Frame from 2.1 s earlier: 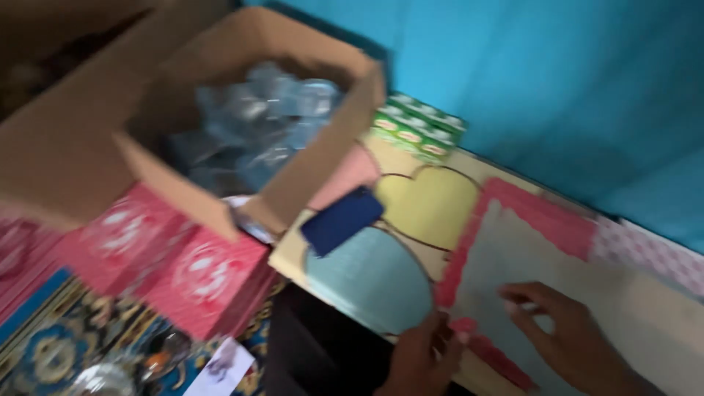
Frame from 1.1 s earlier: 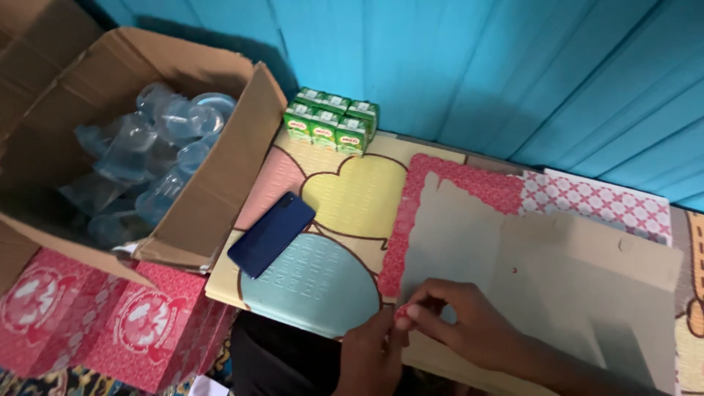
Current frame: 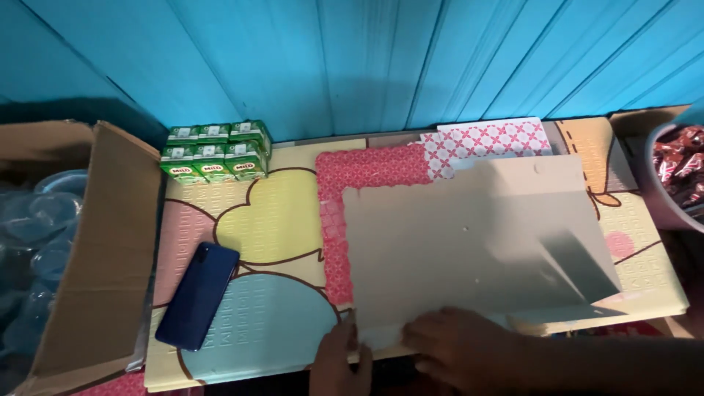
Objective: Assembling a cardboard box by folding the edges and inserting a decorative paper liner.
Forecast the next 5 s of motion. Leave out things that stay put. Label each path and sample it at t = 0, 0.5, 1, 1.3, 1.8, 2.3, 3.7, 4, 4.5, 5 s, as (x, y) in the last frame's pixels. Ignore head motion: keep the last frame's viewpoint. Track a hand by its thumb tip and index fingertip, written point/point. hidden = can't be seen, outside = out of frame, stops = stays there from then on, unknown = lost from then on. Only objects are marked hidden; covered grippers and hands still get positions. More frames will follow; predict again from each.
flat cardboard box blank with plain brown inside: (475, 249) (485, 251) (491, 248) stops
left hand: (366, 351)/(352, 314) (366, 315)/(351, 279) (369, 262)/(358, 228) (370, 249)/(356, 220) (379, 218)/(358, 215) (370, 209)/(357, 208) (371, 217)/(361, 223) (372, 226)/(361, 228) (371, 232)/(362, 235) (372, 241)/(360, 246)
right hand: (424, 368)/(406, 342) (389, 266)/(376, 219) (387, 263)/(377, 210) (389, 260)/(379, 206) (383, 258)/(378, 213) (382, 257)/(376, 213) (382, 259)/(377, 213) (382, 259)/(376, 213) (385, 259)/(376, 222) (389, 264)/(380, 235)

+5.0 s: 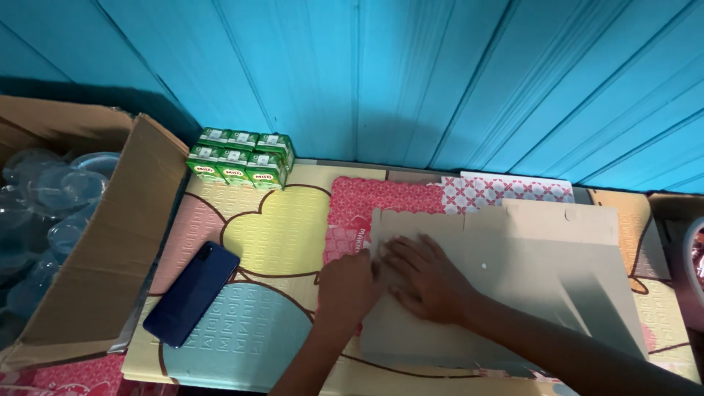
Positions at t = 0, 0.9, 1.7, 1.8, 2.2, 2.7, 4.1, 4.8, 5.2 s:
left hand: (375, 264)/(364, 268) (377, 277)/(362, 283) (372, 290)/(357, 291) (370, 290)/(356, 293) (371, 298)/(359, 297) (374, 303)/(359, 300) (372, 320)/(358, 323) (369, 332)/(359, 335) (372, 342)/(360, 343)
right hand: (390, 291)/(384, 259) (395, 294)/(382, 275) (393, 305)/(379, 281) (392, 306)/(379, 281) (390, 317)/(378, 292) (386, 340)/(380, 294) (384, 352)/(384, 295) stops

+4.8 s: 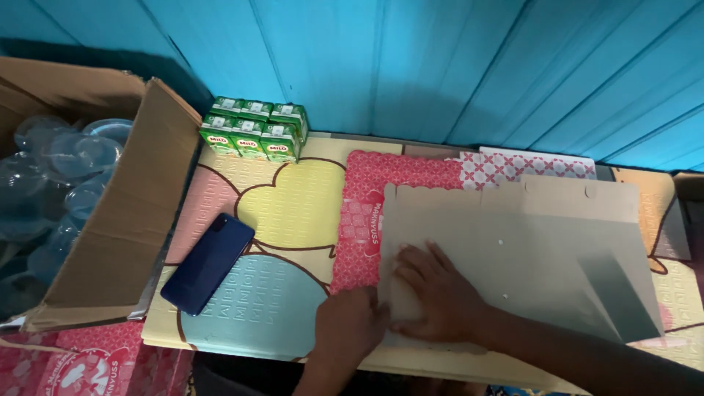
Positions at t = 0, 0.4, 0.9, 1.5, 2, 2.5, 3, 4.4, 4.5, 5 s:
flat cardboard box blank with plain brown inside: (513, 264) (512, 264) (513, 259) (507, 253) stops
left hand: (380, 309)/(369, 311) (382, 318)/(370, 319) (387, 321)/(374, 320) (390, 243)/(371, 203) (421, 235)/(401, 190) (408, 251)/(404, 195) (405, 250)/(413, 200) (387, 296)/(394, 233) (394, 281)/(392, 222) (415, 256)/(397, 207)
right hand: (397, 328)/(397, 271) (397, 325)/(397, 272) (398, 322)/(399, 273) (395, 244)/(391, 194) (402, 249)/(390, 198) (404, 251)/(389, 201) (402, 258)/(388, 212) (394, 257)/(387, 211) (394, 259)/(388, 212) (394, 265)/(387, 214)

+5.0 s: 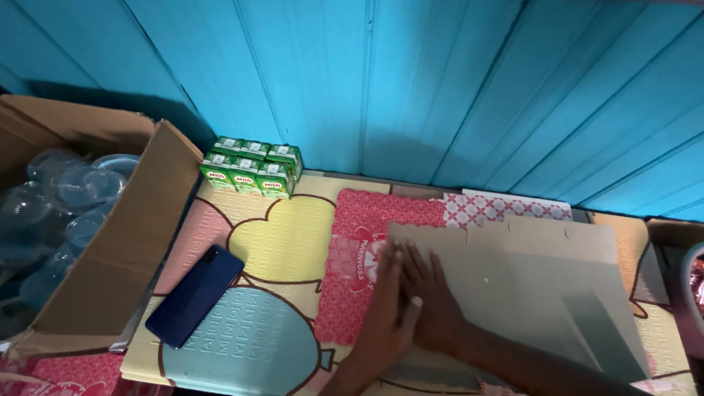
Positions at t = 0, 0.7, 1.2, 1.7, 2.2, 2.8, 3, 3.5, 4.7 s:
flat cardboard box blank with plain brown inside: (500, 303) (499, 298) (498, 297) (502, 298) (506, 297) (503, 299) (504, 298) (506, 294) (450, 293)
left hand: (414, 302)/(398, 253) (431, 299)/(411, 258) (417, 311)/(396, 267) (383, 301)/(389, 264) (411, 319)/(401, 269) (430, 339)/(407, 282) (433, 364)/(408, 298) (404, 363)/(401, 350) (303, 339)/(333, 335)
right hand: (393, 310)/(387, 257) (391, 309)/(387, 259) (386, 319)/(383, 263) (389, 331)/(389, 276) (401, 358)/(390, 282) (400, 344)/(390, 283) (398, 339)/(388, 281) (390, 359)/(387, 271) (480, 163)/(478, 161)

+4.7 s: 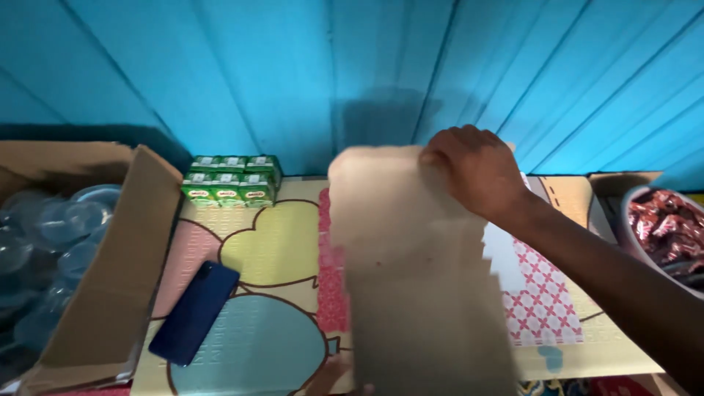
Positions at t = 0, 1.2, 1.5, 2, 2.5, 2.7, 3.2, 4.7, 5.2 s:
flat cardboard box blank with plain brown inside: (424, 280) (424, 285) (426, 264) (429, 270) (430, 279) (430, 277) (430, 282) (420, 267) (422, 269)
left hand: (292, 348)/(319, 339) (453, 230)/(459, 212) (453, 229)/(462, 208) (455, 232)/(463, 206) (455, 235)/(457, 205) (456, 235)/(465, 204) (456, 236)/(463, 214) (492, 256)/(488, 224) (493, 259)/(492, 237)
right hand: (434, 156)/(432, 155) (482, 210)/(475, 200) (470, 214)/(462, 207) (475, 219)/(469, 209) (475, 224)/(465, 209) (475, 227)/(465, 211) (479, 229)/(467, 219) (507, 236)/(495, 229) (513, 241)/(506, 236)

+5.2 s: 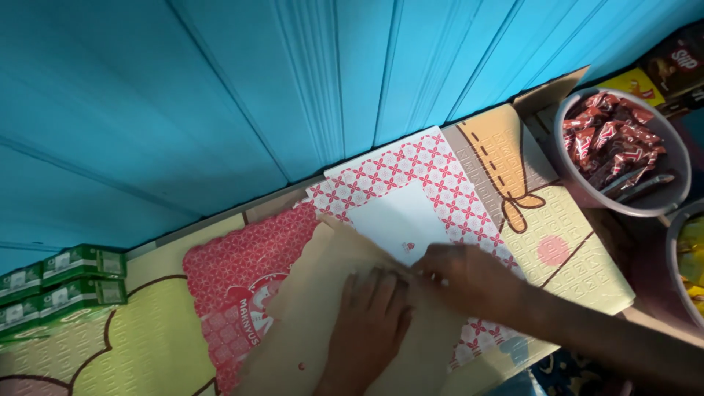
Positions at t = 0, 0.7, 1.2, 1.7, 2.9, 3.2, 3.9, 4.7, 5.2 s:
flat cardboard box blank with plain brown inside: (330, 366) (322, 367) (320, 366) (319, 367) (318, 372) (319, 378) (324, 378) (327, 380) (328, 386)
left hand: (410, 312)/(401, 285) (412, 323)/(407, 290) (407, 327)/(412, 292) (411, 329)/(423, 297) (377, 310)/(365, 270) (374, 304)/(352, 265) (374, 306)/(354, 266) (375, 307)/(356, 266) (373, 313)/(365, 284)
right hand: (425, 285)/(416, 278) (434, 288)/(420, 283) (434, 298)/(418, 291) (440, 296)/(426, 286) (400, 276)/(395, 266) (384, 276)/(378, 263) (373, 283)/(368, 272) (406, 269)/(358, 257) (408, 273)/(382, 265)

